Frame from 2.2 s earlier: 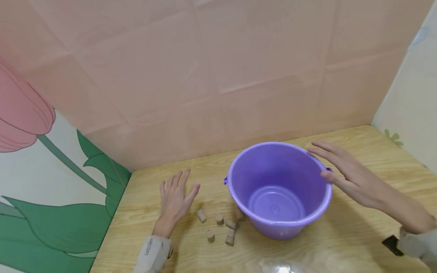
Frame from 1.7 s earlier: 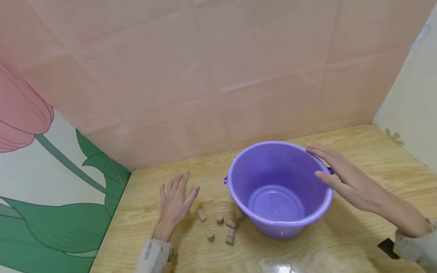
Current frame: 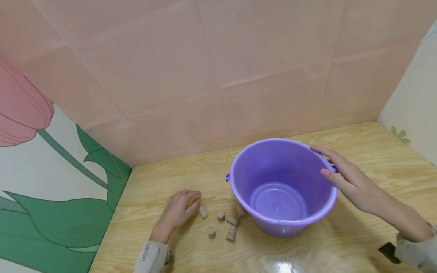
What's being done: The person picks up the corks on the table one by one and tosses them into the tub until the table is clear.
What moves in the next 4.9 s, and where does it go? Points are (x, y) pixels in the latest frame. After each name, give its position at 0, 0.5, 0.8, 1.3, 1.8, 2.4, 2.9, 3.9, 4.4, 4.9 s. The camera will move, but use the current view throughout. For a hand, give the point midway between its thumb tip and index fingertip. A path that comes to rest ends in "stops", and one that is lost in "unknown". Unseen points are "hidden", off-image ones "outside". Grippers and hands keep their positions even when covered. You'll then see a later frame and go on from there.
tan cork: (203, 212) (203, 212) (203, 212) (203, 211) (203, 209) (204, 196) (208, 188) (214, 171) (221, 166) (234, 165)
left hand: (209, 197) (209, 203) (211, 207) (212, 212) (213, 209) (213, 197) (216, 189) (223, 173) (229, 168) (242, 166)

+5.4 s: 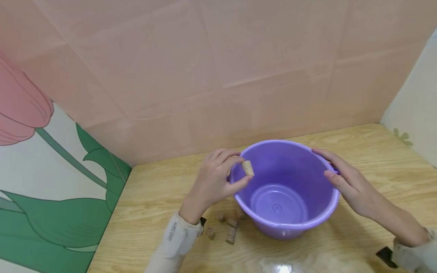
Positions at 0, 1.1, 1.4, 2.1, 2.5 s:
tan cork: (248, 168) (265, 173) (266, 176) (272, 212) (272, 212)
left hand: (256, 171) (273, 174) stops

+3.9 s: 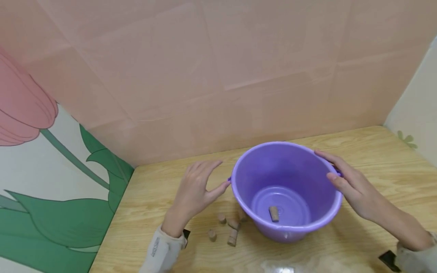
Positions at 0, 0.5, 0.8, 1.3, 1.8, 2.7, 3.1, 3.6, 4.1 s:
tan cork: (222, 219) (222, 219) (222, 219) (222, 219) (222, 219) (222, 219) (222, 217) (221, 216) (221, 207)
left hand: (234, 172) (228, 180) (227, 185) (228, 193) (229, 200) (230, 218) (231, 219) (230, 218) (229, 208)

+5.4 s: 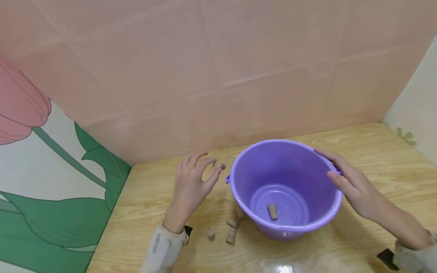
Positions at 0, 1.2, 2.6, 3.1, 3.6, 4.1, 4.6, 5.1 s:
tan cork: (219, 165) (243, 169) (263, 196) stops
left hand: (226, 166) (252, 168) (260, 173) (258, 173) (252, 174) (241, 177) (232, 183) (226, 190)

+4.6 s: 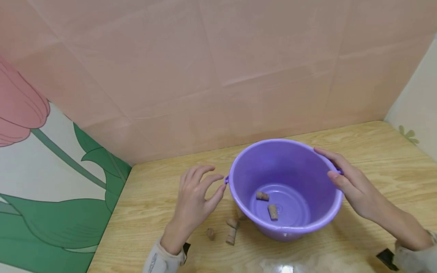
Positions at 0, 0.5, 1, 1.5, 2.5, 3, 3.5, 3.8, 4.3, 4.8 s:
tan cork: (211, 234) (211, 234) (211, 234) (211, 234) (211, 234) (211, 233) (209, 232) (208, 227) (208, 211) (210, 197)
left hand: (231, 183) (225, 190) (220, 200) (217, 209) (220, 228) (219, 233) (219, 233) (216, 227) (217, 211) (218, 198)

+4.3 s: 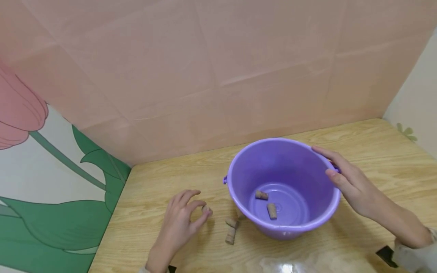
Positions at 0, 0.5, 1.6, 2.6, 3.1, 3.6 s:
tan cork: (207, 211) (209, 198) (221, 176) (241, 181) (260, 205) (260, 205)
left hand: (216, 211) (217, 198) (231, 175) (252, 181) unknown

